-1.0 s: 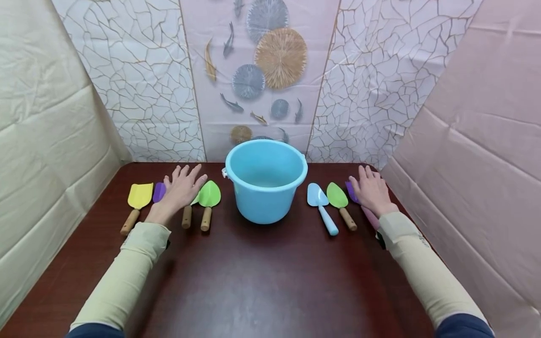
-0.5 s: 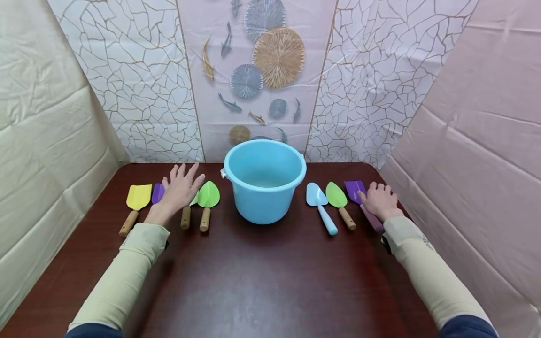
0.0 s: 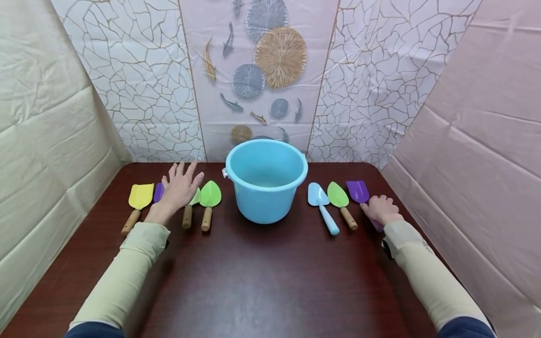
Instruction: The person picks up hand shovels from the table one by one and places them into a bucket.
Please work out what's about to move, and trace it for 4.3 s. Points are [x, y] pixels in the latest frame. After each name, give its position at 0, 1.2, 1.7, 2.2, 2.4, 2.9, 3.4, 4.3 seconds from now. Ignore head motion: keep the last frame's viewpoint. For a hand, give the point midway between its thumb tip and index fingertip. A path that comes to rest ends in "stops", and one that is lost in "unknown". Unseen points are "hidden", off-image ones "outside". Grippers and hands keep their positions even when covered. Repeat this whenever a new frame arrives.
purple shovel with pink handle: [362, 200] [362, 198] [362, 192] [361, 187] [361, 184] [359, 177] [358, 169] [353, 162]
right hand: [373, 203] [373, 204] [373, 198] [372, 192] [371, 189] [370, 183] [368, 175] [365, 170]

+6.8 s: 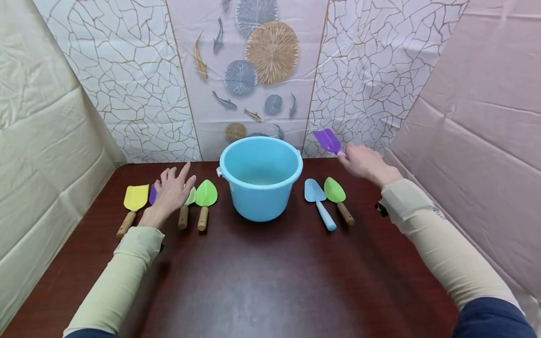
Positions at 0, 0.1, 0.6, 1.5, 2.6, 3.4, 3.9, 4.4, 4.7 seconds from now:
purple shovel with pink handle: [335, 148] [334, 148] [330, 146] [321, 144] [303, 147] [291, 152] [286, 153] [282, 156] [280, 158]
right hand: [349, 157] [349, 157] [347, 155] [338, 153] [320, 155] [309, 157] [303, 156] [298, 157] [294, 159]

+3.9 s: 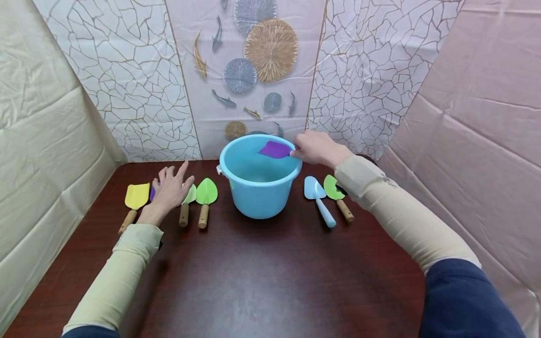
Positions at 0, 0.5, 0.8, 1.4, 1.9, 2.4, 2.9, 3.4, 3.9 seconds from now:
purple shovel with pink handle: [285, 151] [282, 153] [280, 155] [278, 160] [277, 163] [276, 165] [276, 167] stops
right hand: [302, 154] [297, 155] [294, 156] [290, 159] [288, 162] [287, 162] stops

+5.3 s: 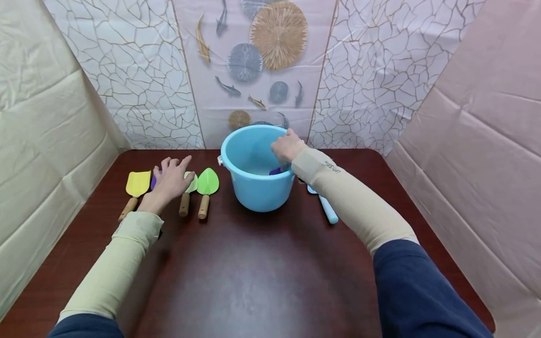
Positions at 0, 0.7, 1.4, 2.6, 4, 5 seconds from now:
left hand: [199, 164] [199, 168] [190, 167] [154, 183] [141, 197] [140, 199]
right hand: [289, 162] [288, 162] [280, 142] [324, 129] [328, 148] [328, 154]

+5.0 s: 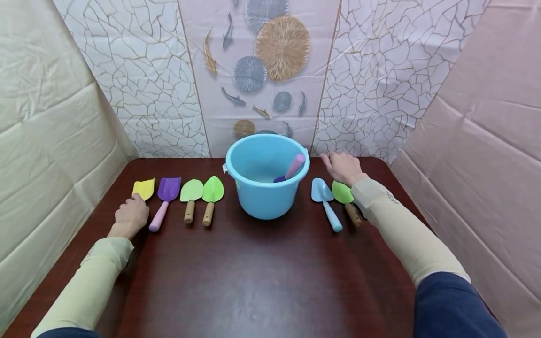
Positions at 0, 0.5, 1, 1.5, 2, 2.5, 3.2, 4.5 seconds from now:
yellow shovel with wooden handle: [141, 197] [143, 197] [141, 198] [143, 196] [141, 195] [140, 193] [143, 187] [143, 180]
left hand: [147, 204] [148, 204] [146, 204] [148, 201] [146, 201] [145, 199] [145, 193] [146, 185]

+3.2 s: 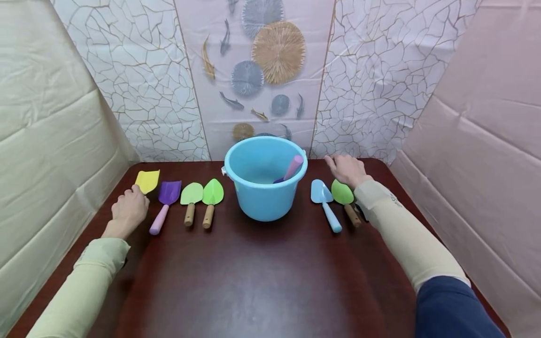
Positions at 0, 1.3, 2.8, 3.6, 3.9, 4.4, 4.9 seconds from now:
yellow shovel with wooden handle: [143, 190] [142, 182] [144, 175] [150, 170] [153, 169] [157, 164] [165, 159]
left hand: [146, 196] [146, 188] [148, 182] [153, 176] [155, 175] [159, 171] [167, 167]
right hand: [332, 159] [335, 161] [336, 170] stops

